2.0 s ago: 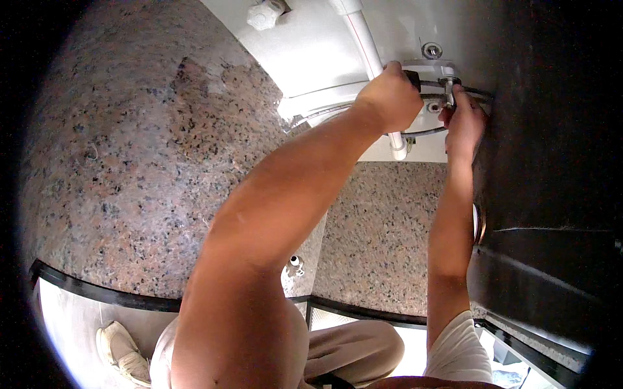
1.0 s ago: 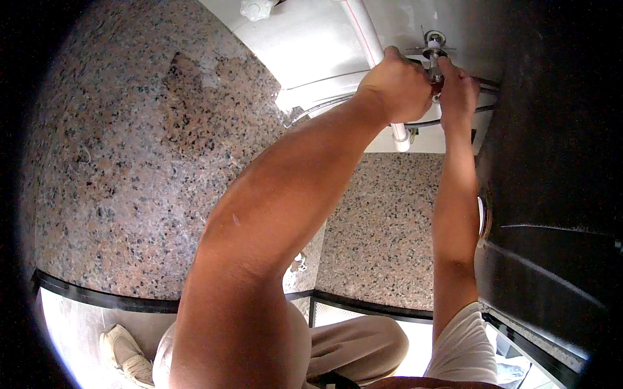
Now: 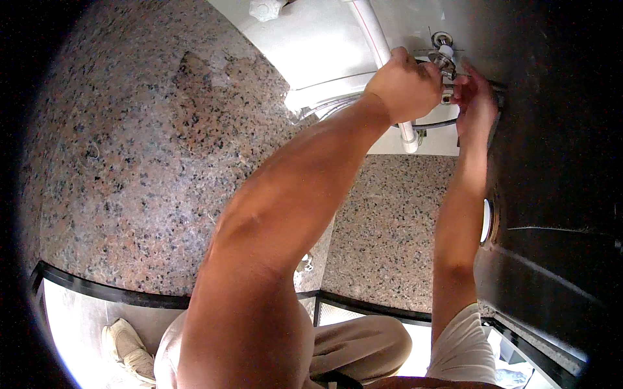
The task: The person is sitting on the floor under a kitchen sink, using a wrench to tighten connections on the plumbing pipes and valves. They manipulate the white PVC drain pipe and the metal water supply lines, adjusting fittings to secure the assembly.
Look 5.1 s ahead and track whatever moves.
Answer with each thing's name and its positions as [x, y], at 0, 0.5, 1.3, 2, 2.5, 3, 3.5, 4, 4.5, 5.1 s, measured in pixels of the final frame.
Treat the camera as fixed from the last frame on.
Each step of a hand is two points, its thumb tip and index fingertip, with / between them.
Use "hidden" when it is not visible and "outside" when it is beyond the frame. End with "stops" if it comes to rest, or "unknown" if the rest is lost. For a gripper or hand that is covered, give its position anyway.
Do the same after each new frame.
chrome angle valve: [445, 74] [439, 84] [440, 90] [442, 91] [443, 92] [440, 91] [442, 94] stops
left hand: [427, 88]/[412, 83] [422, 102]/[408, 91] [423, 109]/[409, 94] [424, 110]/[411, 94] [424, 110]/[411, 94] [422, 111]/[411, 93] [424, 115]/[410, 97] [424, 116]/[421, 91] [427, 118]/[415, 98] [423, 116]/[410, 96]
right hand: [472, 71]/[461, 63] [449, 59]/[442, 44] [448, 49]/[442, 42] [443, 47]/[442, 41] [440, 45]/[439, 41] [441, 39]/[445, 39] [440, 39]/[443, 39] [439, 36]/[440, 41] [436, 50]/[443, 55] [439, 43]/[443, 43]

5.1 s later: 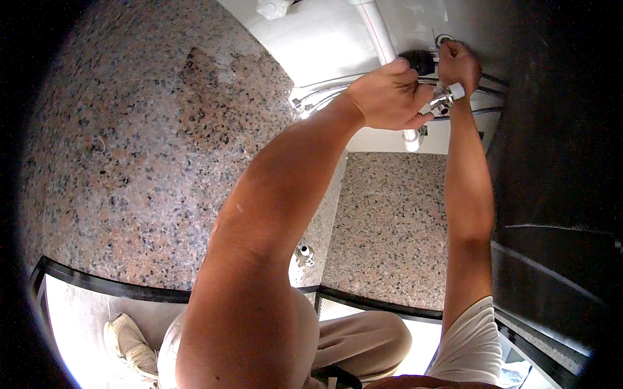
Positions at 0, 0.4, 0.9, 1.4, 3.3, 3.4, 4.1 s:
chrome angle valve: [443, 98] [444, 99] [444, 101] [439, 98] [435, 76] [438, 76] [454, 53]
left hand: [426, 117]/[413, 97] [425, 116]/[414, 98] [426, 116]/[414, 100] [419, 115]/[408, 99] [426, 93]/[405, 71] [425, 89]/[404, 69] [450, 70]/[425, 48]
right hand: [443, 45]/[447, 46] [442, 46]/[446, 45] [440, 43]/[446, 45] [437, 54]/[443, 57] [440, 75]/[427, 71] [439, 71]/[424, 66] [446, 53]/[445, 55]

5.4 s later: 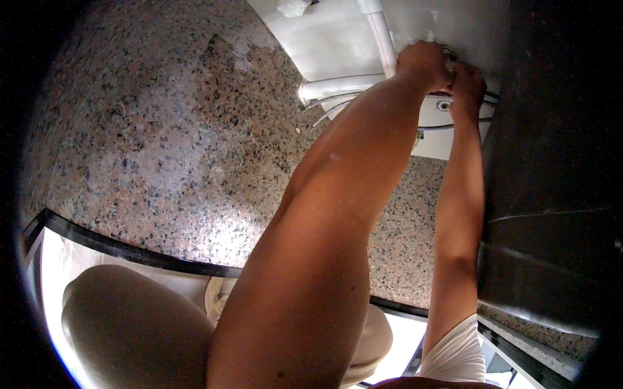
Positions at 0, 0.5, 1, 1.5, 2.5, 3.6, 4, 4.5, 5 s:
chrome angle valve: [449, 60] [449, 58] [451, 64] [450, 53] [447, 57] [451, 54] [437, 51] [447, 54] [451, 54]
left hand: [450, 84]/[433, 68] [454, 85]/[438, 70] [451, 77]/[439, 66] [451, 75]/[430, 65] [452, 72]/[433, 67] [445, 65]/[431, 63] [445, 69]/[424, 57] [447, 73]/[430, 62] [446, 78]/[433, 69]
right hand: [455, 62]/[452, 68] [450, 64]/[455, 65] [449, 58]/[444, 51] [446, 57]/[451, 71] [454, 59]/[445, 52] [443, 50]/[458, 62] [447, 53]/[443, 50] [440, 56]/[444, 70] [443, 53]/[441, 59]

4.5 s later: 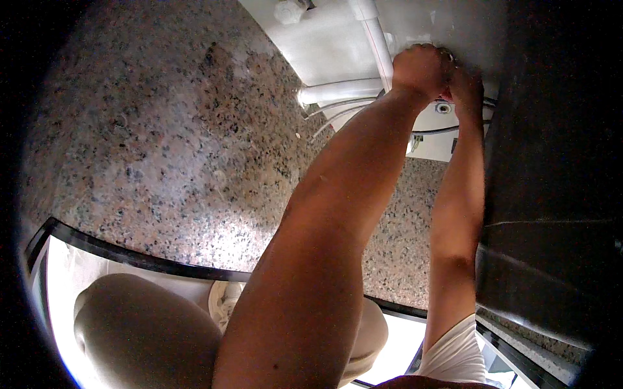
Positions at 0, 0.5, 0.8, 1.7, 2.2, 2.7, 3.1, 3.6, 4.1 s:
left hand: [448, 79]/[431, 68] [447, 85]/[434, 75] [421, 47]/[414, 37] [406, 67]/[398, 59] stops
right hand: [441, 62]/[446, 76] [445, 59]/[443, 64] [446, 59]/[443, 61] [447, 62]/[452, 63] [452, 62]/[445, 62] [451, 66]/[449, 62] [442, 58]/[450, 66] [445, 66]/[447, 63] [441, 58]/[442, 61]

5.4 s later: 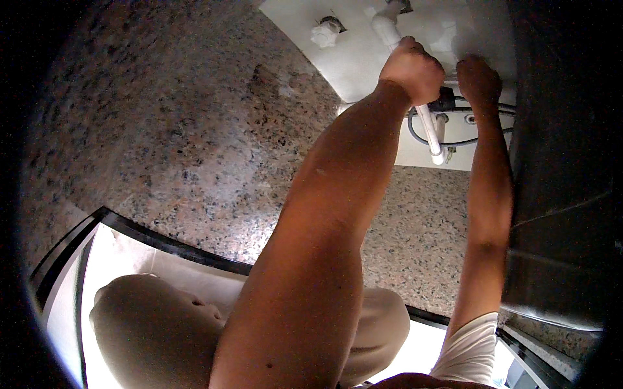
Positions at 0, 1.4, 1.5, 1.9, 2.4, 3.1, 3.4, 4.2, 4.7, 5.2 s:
chrome angle valve: hidden [464, 67] [460, 69] [462, 68] [465, 67] [475, 81] [463, 70] [460, 69] [458, 69] [482, 84]
right hand: [466, 68]/[468, 69] [458, 74]/[472, 72] [456, 72]/[468, 70] [460, 70]/[462, 68] [459, 78]/[463, 73] [460, 69]/[461, 71] [469, 64]/[464, 67] [461, 65]/[465, 66] [469, 79]/[464, 62] [479, 72]/[476, 73]

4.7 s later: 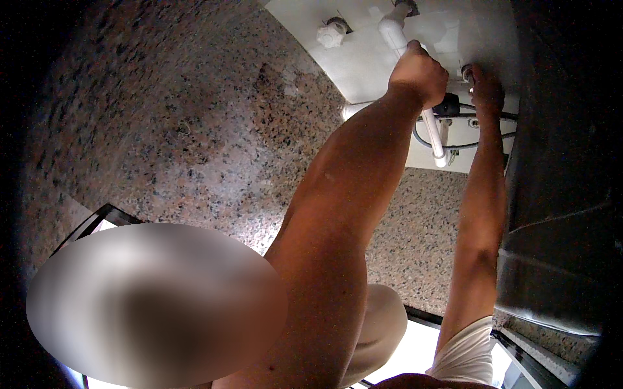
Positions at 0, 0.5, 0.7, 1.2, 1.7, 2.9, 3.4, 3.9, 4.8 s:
chrome angle valve: [468, 76] [492, 92] [472, 79] [470, 77] [476, 75] [472, 84] [474, 77] hidden hidden
right hand: [479, 87]/[475, 70] [490, 80]/[486, 81] [485, 76]/[473, 74] [463, 81]/[476, 80] [473, 79]/[477, 79] [472, 74]/[472, 74] [471, 69]/[463, 80] [471, 71]/[472, 68] [472, 74]/[475, 71]

